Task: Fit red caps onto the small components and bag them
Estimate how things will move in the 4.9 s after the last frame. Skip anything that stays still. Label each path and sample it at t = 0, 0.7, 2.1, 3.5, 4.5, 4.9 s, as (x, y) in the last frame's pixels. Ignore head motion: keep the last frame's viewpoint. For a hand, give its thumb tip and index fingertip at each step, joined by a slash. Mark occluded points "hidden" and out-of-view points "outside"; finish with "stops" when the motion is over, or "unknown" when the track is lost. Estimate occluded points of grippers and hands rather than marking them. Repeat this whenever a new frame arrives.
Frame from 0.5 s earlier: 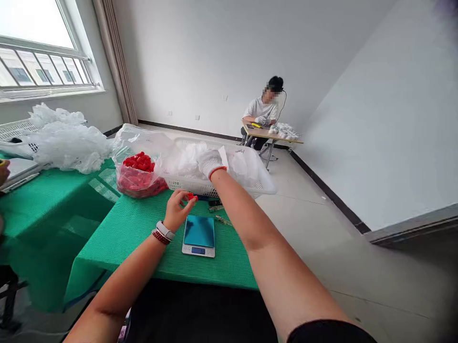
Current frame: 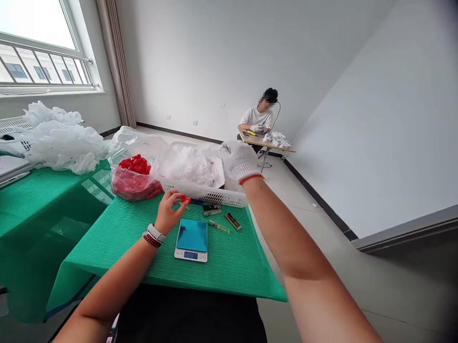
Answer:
red heart-shaped cap: (183, 198) (195, 188) (211, 249) (213, 269) (211, 269) (228, 266)
small translucent plastic bag: (230, 181) (235, 203) (219, 241) (240, 262) (233, 252) (247, 252)
left hand: (188, 200)/(186, 198) (197, 189)/(199, 188) (210, 218)/(219, 201) (213, 266)/(211, 270) (210, 265)/(210, 268) (205, 262)/(211, 243)
right hand: (215, 151)/(216, 148) (262, 207)/(249, 207) (255, 225)/(241, 223) (301, 247)/(295, 252) (279, 235)/(263, 234) (286, 235)/(271, 233)

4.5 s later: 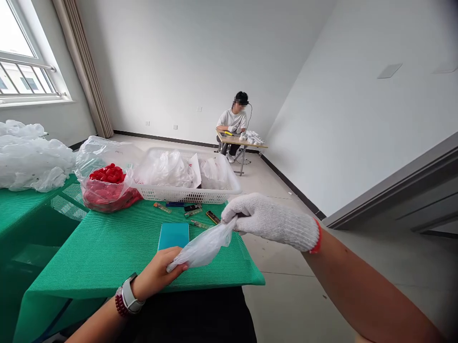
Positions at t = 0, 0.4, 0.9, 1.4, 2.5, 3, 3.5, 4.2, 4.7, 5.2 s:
red heart-shaped cap: (184, 266) (196, 259) hidden hidden hidden hidden hidden hidden hidden hidden
left hand: (187, 263)/(187, 266) (181, 261)/(186, 242) (163, 205)/(166, 207) (163, 204)/(165, 210) (160, 203)/(162, 212) (155, 203)/(157, 212) (153, 204)/(155, 213) (154, 202)/(155, 212) (155, 205)/(154, 213) (155, 206)/(153, 214)

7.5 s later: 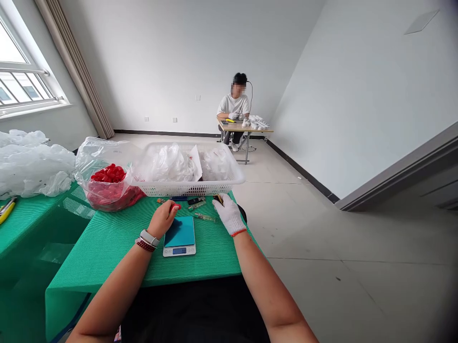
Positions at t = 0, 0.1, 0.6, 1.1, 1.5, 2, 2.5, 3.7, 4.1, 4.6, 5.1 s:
red heart-shaped cap: (176, 208) (176, 206) (178, 209) (178, 204) (183, 207) (186, 209) (185, 208) (189, 213) stops
black and gold lighter: (219, 200) (219, 198) (213, 203) (206, 208) (203, 209) (200, 213) stops
left hand: (177, 205)/(176, 209) (178, 205)/(177, 207) (176, 204)/(176, 214) (180, 206)/(180, 205) (184, 209)/(182, 208) (186, 211)/(187, 208) (186, 212)/(185, 208) (189, 218)/(189, 213) stops
right hand: (215, 200)/(216, 197) (215, 198)/(214, 195) (216, 197)/(211, 204) (209, 201)/(205, 210) (205, 206)/(202, 212) (199, 212)/(197, 215) (198, 213)/(196, 215) (197, 217)/(197, 209) (196, 218)/(196, 214) (197, 217)/(197, 209) unknown

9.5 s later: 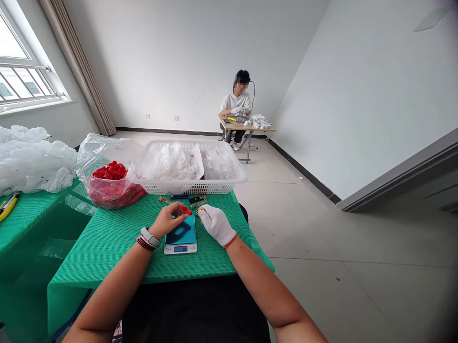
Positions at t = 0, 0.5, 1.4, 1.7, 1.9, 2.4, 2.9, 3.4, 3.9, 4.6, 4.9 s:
black and gold lighter: (202, 211) (202, 211) (199, 214) (198, 216) (199, 213) (200, 213) (199, 213) (200, 212) (201, 212) (203, 209) (218, 200)
right hand: (200, 210)/(200, 217) (199, 211)/(197, 218) (197, 213)/(197, 219) (196, 216)/(197, 223) (198, 214)/(197, 220) (198, 213)/(197, 219) (197, 213)/(198, 220) (199, 211)/(199, 220) (199, 211)/(199, 219) (201, 209)/(202, 212) (217, 203)/(218, 197)

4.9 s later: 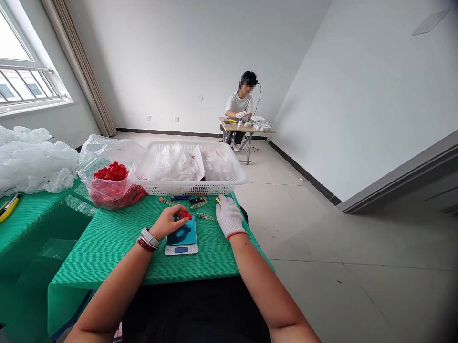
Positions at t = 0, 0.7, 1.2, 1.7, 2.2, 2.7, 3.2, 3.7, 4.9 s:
right hand: (218, 204)/(218, 198) (203, 210)/(199, 206) (194, 218)/(190, 214) (193, 221)/(189, 217) (192, 220)/(187, 219) (193, 218)/(189, 219) (193, 218)/(193, 223) (193, 219)/(190, 220) (192, 220)/(188, 219)

